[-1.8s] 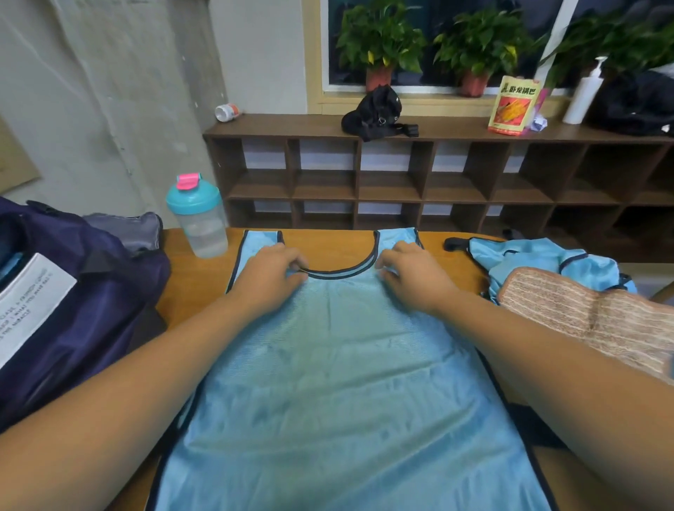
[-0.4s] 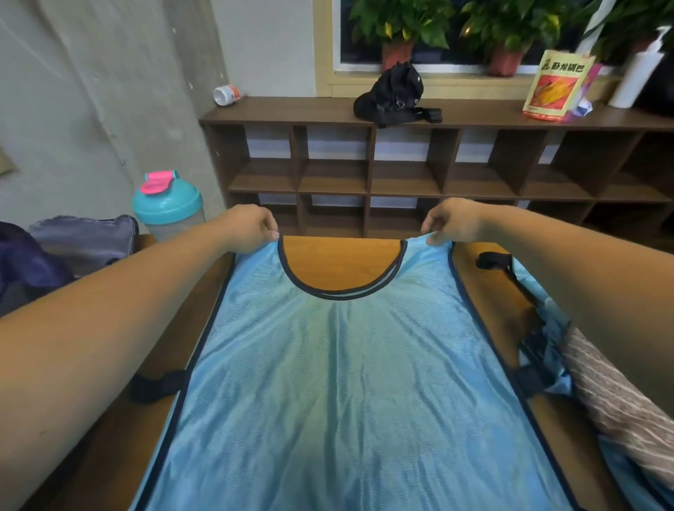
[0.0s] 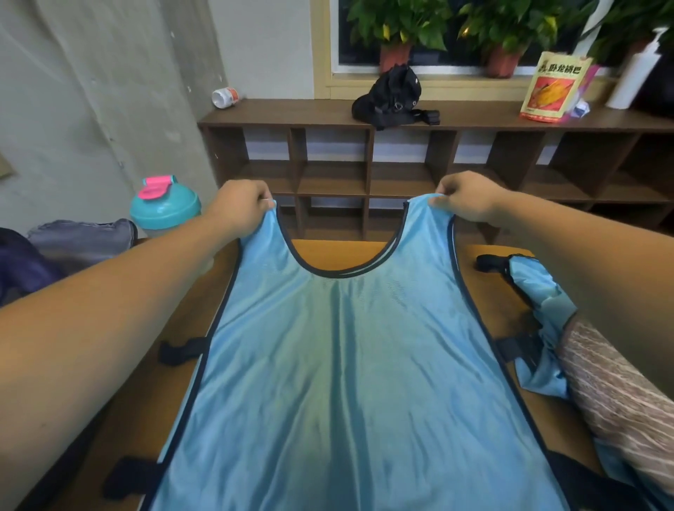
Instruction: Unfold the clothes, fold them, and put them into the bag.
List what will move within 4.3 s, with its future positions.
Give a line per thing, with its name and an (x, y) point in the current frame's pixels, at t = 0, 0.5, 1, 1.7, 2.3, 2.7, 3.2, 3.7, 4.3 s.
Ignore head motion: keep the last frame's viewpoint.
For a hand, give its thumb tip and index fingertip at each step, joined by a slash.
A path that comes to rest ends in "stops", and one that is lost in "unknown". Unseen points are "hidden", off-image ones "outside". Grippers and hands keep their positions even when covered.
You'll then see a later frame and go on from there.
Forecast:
light blue sports vest: (348, 379) (348, 432) outside outside outside outside outside outside outside
left hand: (271, 201)/(266, 208) (259, 189)/(253, 196) (160, 399)/(161, 398) outside outside (254, 476)/(254, 409) (253, 436)/(240, 380) (324, 337)/(309, 333) (437, 376)/(434, 346)
right hand: (431, 201)/(441, 206) (457, 217)/(469, 218) (590, 459)/(594, 457) outside outside (456, 495)/(447, 413) (465, 491)/(478, 402) outside outside

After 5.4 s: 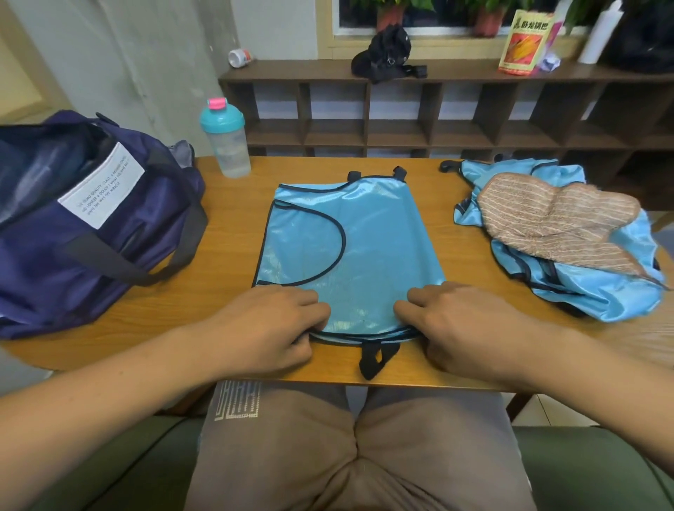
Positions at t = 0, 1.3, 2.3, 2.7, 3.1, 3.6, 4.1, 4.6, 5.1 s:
light blue sports vest: (350, 258) (356, 240) (350, 230) (350, 233) (344, 230) (341, 227) (324, 224) (321, 215) (349, 212)
left hand: (308, 338)/(312, 334) (299, 217)/(301, 207) (333, 201)/(331, 200) (337, 213)/(338, 208) (301, 195)/(285, 183) (290, 199)/(278, 202) (279, 205)/(261, 208) (281, 188)/(263, 173) (345, 177)/(353, 152)
right hand: (429, 340)/(412, 327) (437, 208)/(436, 205) (370, 218)/(364, 213) (368, 204)/(361, 186) (380, 197)/(378, 175) (391, 192)/(387, 179) (382, 209)/(380, 196) (370, 214)/(384, 180) (367, 223)/(388, 171)

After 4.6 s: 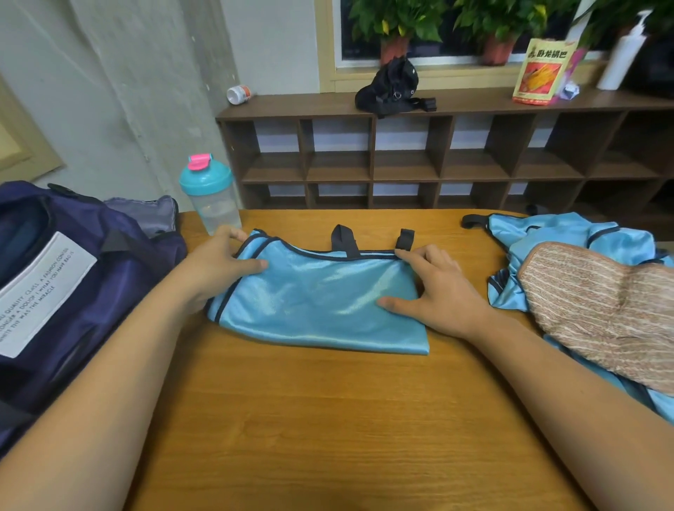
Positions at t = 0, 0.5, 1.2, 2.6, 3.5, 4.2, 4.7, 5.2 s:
light blue sports vest: (321, 297) (356, 296) (379, 307) (373, 286) (382, 312) (376, 307) (288, 296) (15, 219)
left hand: (271, 265)/(251, 245) (351, 256)/(360, 223) (419, 255)/(399, 237) (364, 315)/(363, 315) (352, 283)/(338, 282) (362, 261)/(344, 271) (265, 232)/(267, 223) outside
right hand: (383, 299)/(398, 248) (380, 312)/(403, 238) (409, 307)/(414, 235) (406, 321)/(399, 308) (415, 288)/(431, 292) (410, 293)/(415, 262) (298, 290)/(286, 221) (11, 185)/(35, 194)

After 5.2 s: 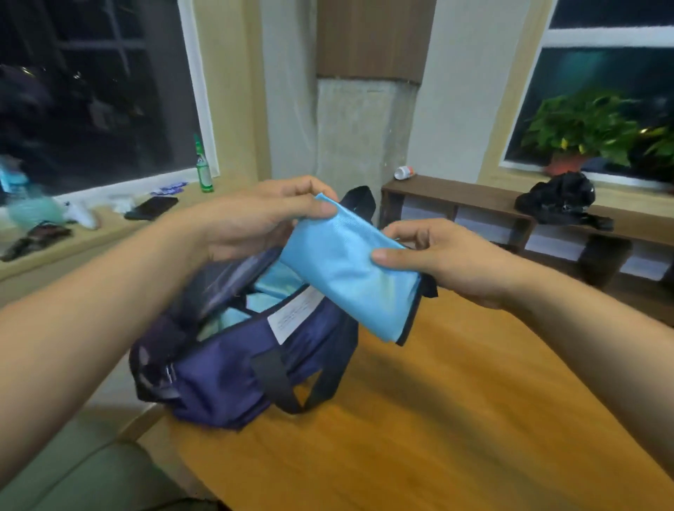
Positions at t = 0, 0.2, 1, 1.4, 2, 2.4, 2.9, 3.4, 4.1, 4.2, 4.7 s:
light blue sports vest: (353, 269) (312, 230) (255, 296) (251, 303) (253, 295) (280, 282) stops
purple duffel bag: (242, 353) (242, 353) (240, 333) (242, 340) (247, 339) (251, 341) (371, 308) stops
left hand: (337, 214)/(339, 206) (271, 170)/(270, 173) (208, 251)/(192, 256) (212, 250)/(200, 252) (218, 252)/(207, 252) (270, 226)/(264, 224) (485, 298)/(481, 302) (596, 440)/(592, 413) (599, 451)/(592, 421) (598, 451)/(593, 423) (617, 467)/(619, 451)
right hand: (377, 256)/(371, 258) (319, 213)/(327, 217) (268, 286)/(277, 283) (269, 278)/(255, 270) (260, 333)/(243, 286) (298, 253)/(282, 246) (610, 343)/(598, 342) outside outside outside outside

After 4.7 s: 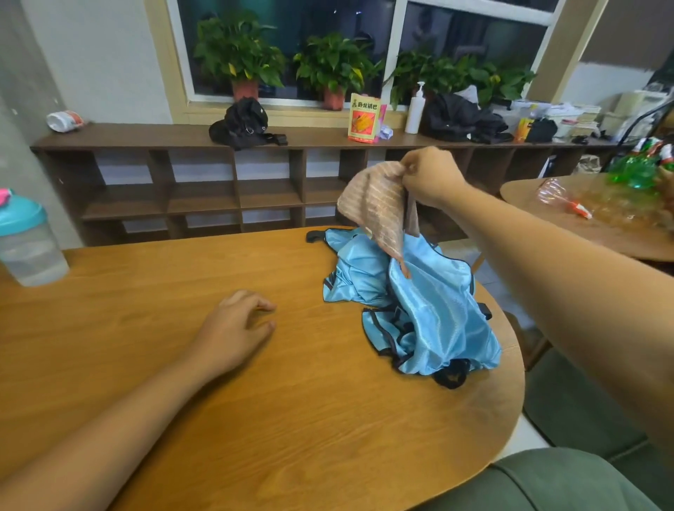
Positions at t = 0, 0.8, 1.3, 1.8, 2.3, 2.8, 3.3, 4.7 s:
light blue sports vest: (437, 316) (441, 335) (454, 359) (419, 370) (300, 401) (309, 409) (194, 341) (191, 325)
brown striped cloth: (379, 205) (371, 254) stops
left hand: (275, 320)/(275, 308) (308, 322)/(308, 302) (411, 377)/(387, 300) (330, 354)/(343, 367) (169, 334)/(160, 357) (295, 392)/(282, 342) (130, 299)/(122, 310) (135, 220)/(128, 228)
right hand: (407, 177)/(401, 176) (405, 298)/(428, 298) (370, 293)/(390, 304) (412, 318)/(421, 316) (372, 347)/(372, 335) (318, 299)/(325, 300) (278, 270)/(273, 260) (269, 227)/(275, 230)

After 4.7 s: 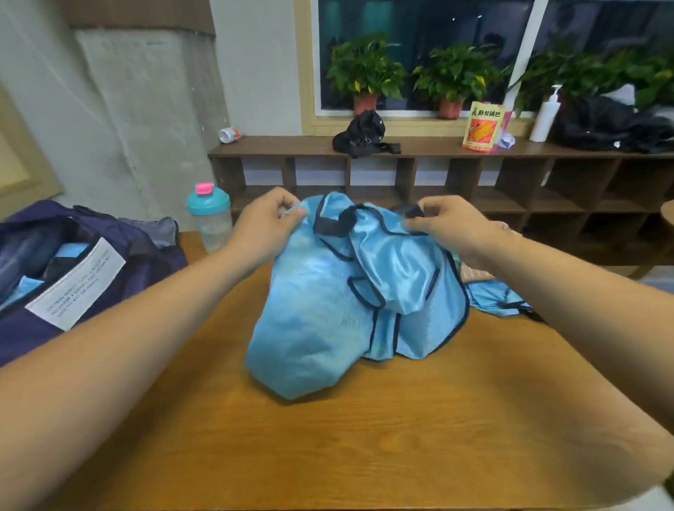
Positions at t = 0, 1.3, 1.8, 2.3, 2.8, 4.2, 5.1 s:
light blue sports vest: (353, 290) (349, 306) (346, 285) (353, 269) (370, 231) (347, 260) (356, 221)
left hand: (307, 208)/(300, 214) (364, 185)/(362, 192) (360, 144)/(362, 102) (363, 199)/(365, 193) (315, 137)/(293, 154) outside/(304, 1) outside/(214, 14)
right hand: (403, 223)/(407, 226) (395, 192)/(399, 193) (401, 152)/(405, 167) (423, 61)/(423, 79) outside (330, 197)/(339, 204) (451, 181)/(461, 194)

